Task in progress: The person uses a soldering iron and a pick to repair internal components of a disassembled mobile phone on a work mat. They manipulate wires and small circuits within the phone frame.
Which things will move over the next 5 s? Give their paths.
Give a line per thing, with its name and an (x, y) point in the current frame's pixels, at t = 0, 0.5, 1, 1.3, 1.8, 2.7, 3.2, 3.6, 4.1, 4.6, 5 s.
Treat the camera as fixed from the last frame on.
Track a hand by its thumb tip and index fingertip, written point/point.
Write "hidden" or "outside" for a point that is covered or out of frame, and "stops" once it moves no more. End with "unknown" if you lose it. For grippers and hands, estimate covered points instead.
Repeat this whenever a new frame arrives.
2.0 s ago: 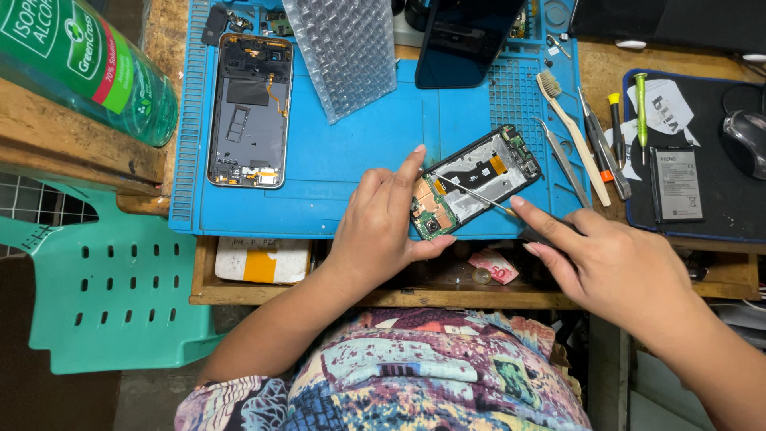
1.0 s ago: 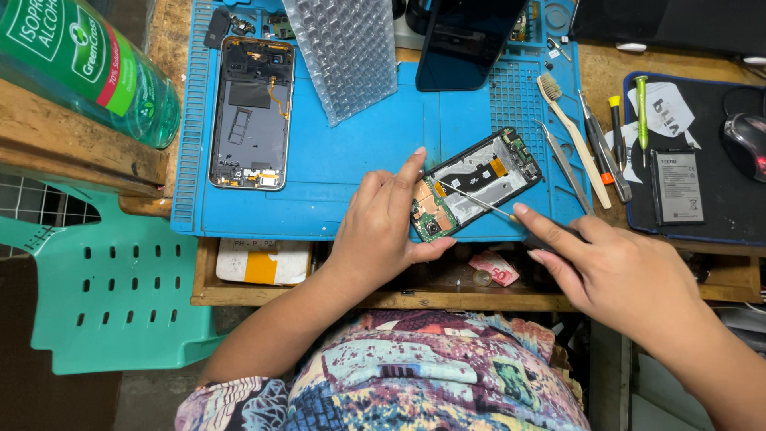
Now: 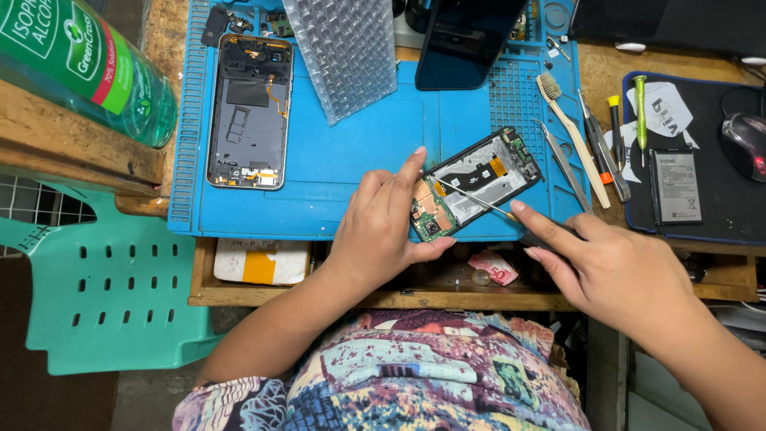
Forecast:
opened phone frame with exposed circuit boards: (474, 183) (474, 184) (468, 197) (461, 205) (456, 207) (455, 208) (456, 208) (460, 212) stops
black-handled soldering iron tool with thin metal tip: (535, 233) (535, 231) (544, 220) (542, 208) (541, 204) (539, 206) (551, 212) (562, 240) (556, 288) (588, 243) (581, 231)
left hand: (448, 246)/(418, 151) (449, 244)/(418, 150) (431, 244)/(416, 149) (417, 241)/(420, 145) (407, 240)/(420, 141) (407, 238)/(420, 140) (407, 240)/(419, 141) (415, 243)/(434, 159) (452, 265)/(439, 246) (391, 246)/(357, 236) (374, 200)/(354, 198)
right hand: (527, 258)/(508, 206) (528, 256)/(511, 204) (541, 241)/(517, 198) (545, 231)/(519, 194) (549, 226)/(516, 190) (542, 228)/(514, 192) (555, 231)/(532, 196) (561, 266)/(553, 216) (561, 316)/(545, 267) (579, 262)/(573, 221) (570, 255)/(559, 214)

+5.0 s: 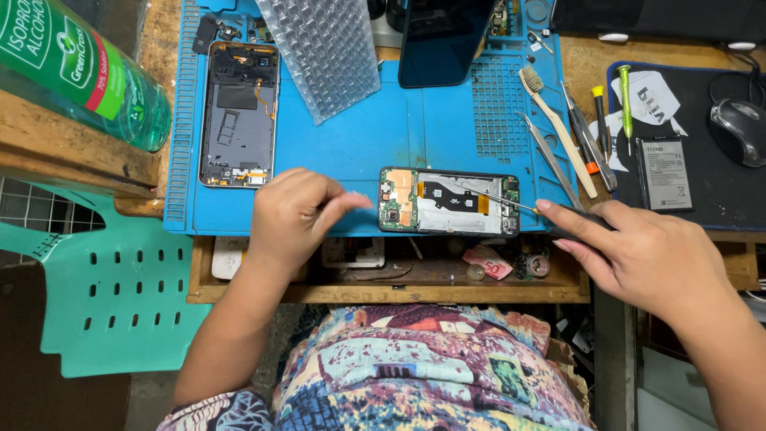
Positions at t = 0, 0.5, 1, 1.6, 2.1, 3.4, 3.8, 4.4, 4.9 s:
opened phone frame with exposed circuit boards: (449, 202) (446, 205) (445, 203) (445, 205) (445, 203) (447, 202) (445, 202) (451, 203) (466, 195)
black-handled soldering iron tool with thin metal tip: (566, 223) (566, 220) (566, 217) (555, 233) (571, 235) (556, 240) (552, 241) (532, 245) (535, 241)
left hand: (360, 199)/(340, 198) (371, 188)/(359, 183) (379, 192)/(354, 193) (375, 182)/(360, 186) (378, 187)/(358, 184) (382, 190)/(342, 196) (350, 176)/(337, 153) (420, 249)/(414, 162) (455, 252)/(422, 182)
right hand: (557, 247)/(544, 206) (566, 241)/(547, 201) (565, 239)/(544, 199) (549, 256)/(535, 203) (565, 258)/(566, 202) (563, 266)/(555, 205) (557, 269)/(548, 209) (529, 272)/(515, 213) (531, 268)/(515, 212)

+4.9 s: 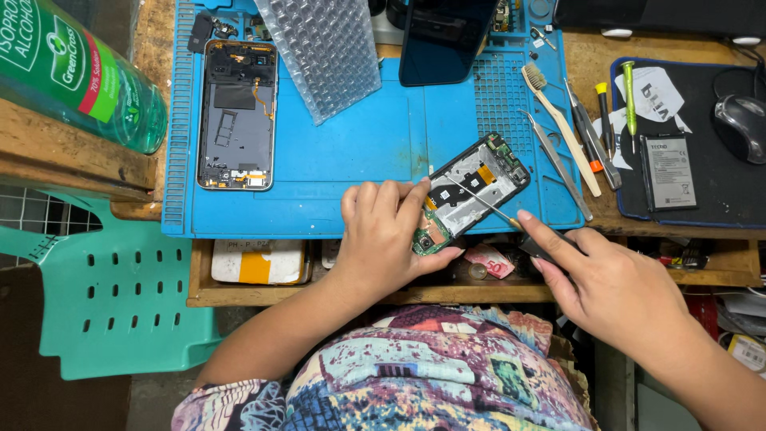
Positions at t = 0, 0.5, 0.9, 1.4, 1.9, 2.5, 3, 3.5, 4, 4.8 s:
opened phone frame with exposed circuit boards: (467, 194) (467, 194) (467, 194) (467, 194) (466, 198) (464, 199) (462, 201) (454, 207) (450, 208) (446, 209)
left hand: (456, 251)/(422, 181) (454, 251)/(424, 177) (453, 251)/(423, 178) (452, 251)/(425, 178) (445, 254)/(427, 178) (441, 255)/(424, 177) (439, 257)/(425, 176) (421, 253)/(422, 177) (413, 249)/(416, 167) (409, 250)/(414, 169)
right hand: (532, 267)/(517, 211) (542, 266)/(528, 208) (538, 268)/(521, 211) (535, 269)/(517, 214) (542, 266)/(526, 207) (541, 267)/(524, 210) (545, 266)/(527, 210) (550, 264)/(531, 210) (550, 258)/(526, 207) (550, 258)/(522, 207)

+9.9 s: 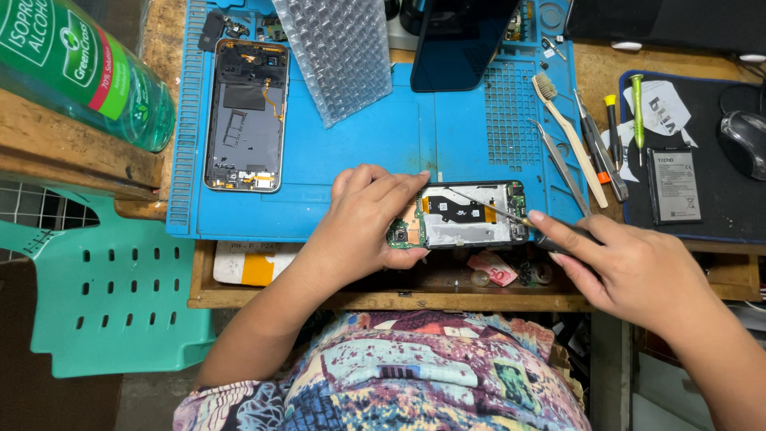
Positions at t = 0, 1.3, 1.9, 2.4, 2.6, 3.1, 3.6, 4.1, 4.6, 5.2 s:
black-handled soldering iron tool with thin metal tip: (552, 236) (552, 236) (553, 235) (549, 232) (550, 233) (550, 233) (552, 233) (549, 233) (564, 239) (543, 305)
left hand: (419, 255)/(423, 173) (419, 255)/(424, 172) (419, 255)/(424, 173) (419, 256)/(423, 173) (418, 256)/(424, 173) (419, 256)/(425, 174) (420, 256)/(424, 173) (419, 256)/(423, 173) (425, 257)/(422, 173) (411, 292)/(431, 271)
right hand: (555, 262)/(528, 213) (557, 262)/(528, 213) (560, 260)/(529, 211) (555, 257)/(527, 209) (557, 257)/(526, 209) (559, 259)/(527, 210) (559, 258)/(530, 210) (557, 258)/(527, 211) (566, 262)/(555, 209) (558, 329)/(531, 283)

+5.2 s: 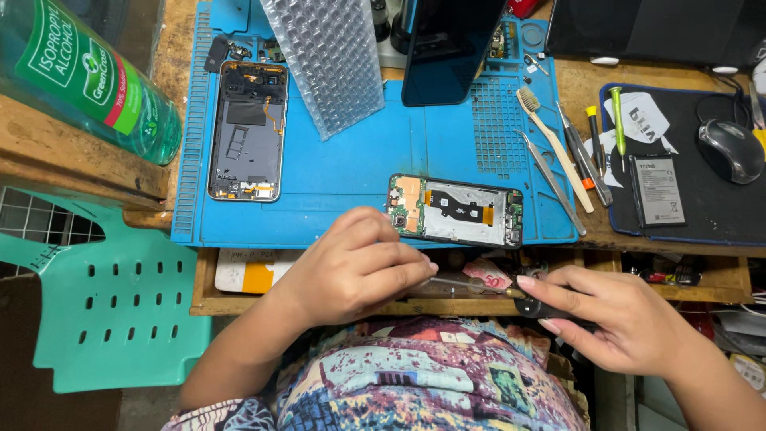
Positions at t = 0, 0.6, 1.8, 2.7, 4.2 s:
black-handled soldering iron tool with thin metal tip: (536, 302) (559, 270) (540, 300) (588, 259) (552, 264)
left hand: (410, 286)/(428, 266) (373, 216)/(362, 205) (423, 290)/(411, 273) (371, 240)/(362, 234) (425, 243)/(436, 227)
right hand: (552, 325)/(525, 281) (566, 298)/(558, 243) (559, 328)/(526, 281) (590, 279)/(575, 242) (561, 291)/(537, 245)

